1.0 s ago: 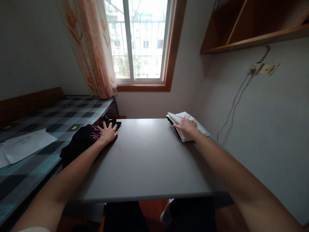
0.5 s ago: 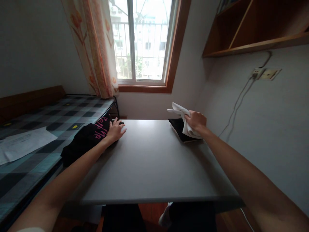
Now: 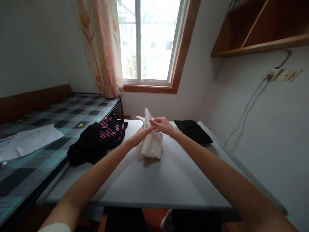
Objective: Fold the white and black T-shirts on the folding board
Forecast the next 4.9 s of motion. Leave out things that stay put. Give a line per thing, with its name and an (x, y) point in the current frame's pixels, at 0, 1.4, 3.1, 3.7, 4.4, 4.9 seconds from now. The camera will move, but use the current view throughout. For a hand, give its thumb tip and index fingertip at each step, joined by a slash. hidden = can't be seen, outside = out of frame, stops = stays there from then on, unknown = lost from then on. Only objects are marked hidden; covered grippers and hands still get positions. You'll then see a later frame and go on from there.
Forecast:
white T-shirt: (151, 137) (156, 137) (163, 139) (152, 154) (149, 146) (114, 117)
left hand: (155, 126)/(157, 121) (150, 142)/(149, 139) (100, 115)/(102, 113) (132, 142)/(135, 133) (152, 132)/(152, 122) (108, 102)/(98, 96)
right hand: (148, 120)/(152, 125) (161, 132)/(156, 129) (205, 105)/(203, 106) (174, 141)/(170, 136) (150, 116)/(146, 116) (178, 127)/(185, 122)

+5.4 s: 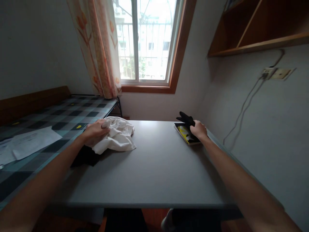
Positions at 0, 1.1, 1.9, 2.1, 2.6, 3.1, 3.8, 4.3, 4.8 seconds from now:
white T-shirt: (115, 135) (105, 133) stops
black T-shirt with gray print: (190, 124) (155, 138) (152, 136) (151, 139) (156, 142) (160, 147) (160, 148) (163, 143) (119, 122)
left hand: (110, 129)/(109, 121) (140, 134)/(144, 126) (149, 147)/(150, 146) (151, 149)/(152, 142) (141, 141)/(143, 139) (126, 137)/(131, 136) (132, 137)/(136, 140) (143, 139)/(144, 117) (98, 104)/(98, 95)
right hand: (190, 126)/(191, 123) (166, 133)/(164, 130) (155, 139)/(153, 138) (154, 133)/(153, 134) (172, 118)/(173, 117) (201, 121)/(201, 121) (178, 130)/(179, 131) (169, 114)/(168, 118) (181, 123)/(183, 123)

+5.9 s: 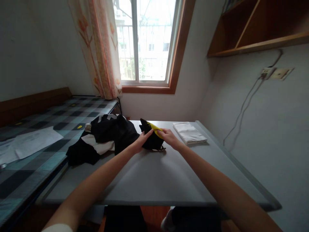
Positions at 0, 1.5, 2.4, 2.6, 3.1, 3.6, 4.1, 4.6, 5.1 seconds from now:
black T-shirt with yellow and white print: (153, 135) (155, 136) (173, 122) (179, 140) (174, 157) (157, 136) (114, 140) (113, 138) (113, 138)
white T-shirt: (190, 133) (190, 133) (190, 133) (190, 133) (190, 133) (190, 133) (189, 131) (167, 128) (169, 142)
right hand: (157, 128)/(156, 133) (157, 131)/(156, 133) (212, 106)/(211, 107) (216, 113)/(215, 113) (184, 138)/(185, 139) (170, 108)/(170, 104) (184, 136)/(186, 132) (182, 121)/(179, 123) (178, 136)/(173, 135)

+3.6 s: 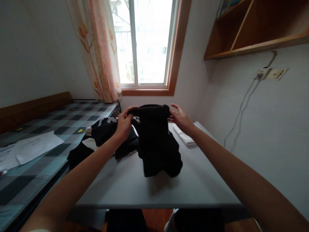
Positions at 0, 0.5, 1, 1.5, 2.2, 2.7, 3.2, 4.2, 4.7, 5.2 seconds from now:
black T-shirt with yellow and white print: (157, 139) (115, 144) (127, 151) stops
white T-shirt: (184, 137) (188, 132) (167, 130) (169, 144) (172, 149) (178, 136) (168, 151) (108, 142) (106, 138) (106, 138)
left hand: (134, 113)/(137, 108) (126, 136)/(126, 126) (142, 136)/(143, 133) (159, 156)/(161, 145) (155, 148)/(158, 148) (151, 141)/(153, 141) unknown
right hand: (169, 110)/(169, 106) (184, 138)/(186, 134) (181, 123)/(178, 125) (178, 138)/(173, 137) (170, 136)/(170, 139) (195, 111)/(196, 114) (187, 152)/(191, 148) (177, 130)/(175, 129) (180, 138)/(180, 139) (174, 141)/(177, 135)

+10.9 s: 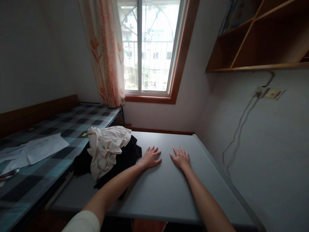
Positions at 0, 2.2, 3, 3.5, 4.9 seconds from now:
white T-shirt: (106, 148) (102, 142) (164, 154) (165, 159) (170, 165)

